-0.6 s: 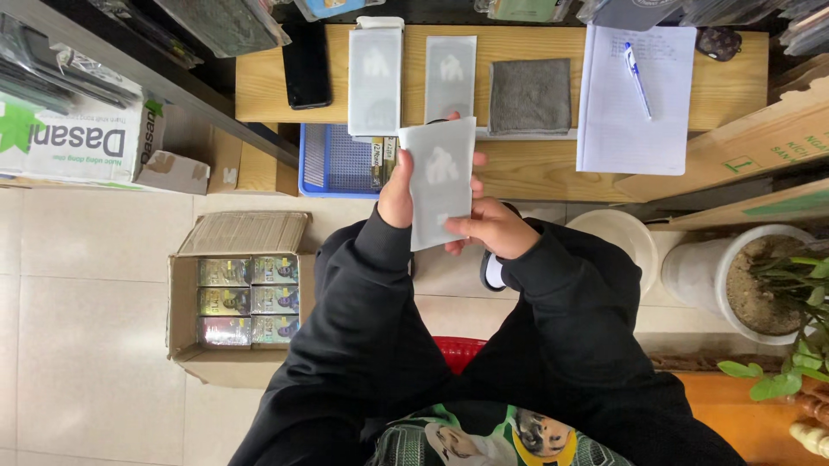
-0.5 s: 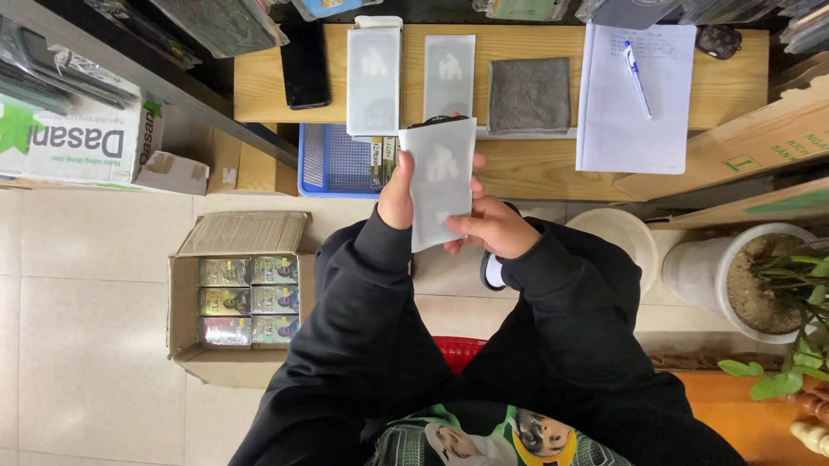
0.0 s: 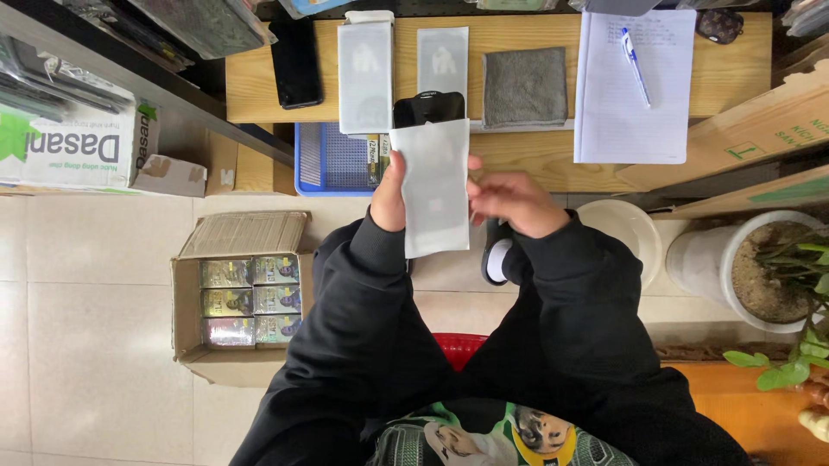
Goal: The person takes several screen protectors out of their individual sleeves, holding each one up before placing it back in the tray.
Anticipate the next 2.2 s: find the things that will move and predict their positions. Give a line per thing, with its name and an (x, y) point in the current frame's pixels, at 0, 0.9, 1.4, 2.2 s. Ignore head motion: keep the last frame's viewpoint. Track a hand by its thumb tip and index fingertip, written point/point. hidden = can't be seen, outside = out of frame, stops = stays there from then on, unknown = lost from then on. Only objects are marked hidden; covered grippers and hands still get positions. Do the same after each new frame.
white translucent sleeve: (434, 188) (510, 279) (485, 242) (463, 222)
black printed screen protector: (431, 153) (589, 150) (494, 209) (470, 205)
left hand: (391, 158)/(478, 165) (497, 244)/(561, 239) (456, 193)/(528, 212) (437, 180)/(488, 178)
right hand: (471, 208)/(467, 204) (666, 121)/(626, 83) (554, 150)/(512, 123) (501, 203)/(481, 149)

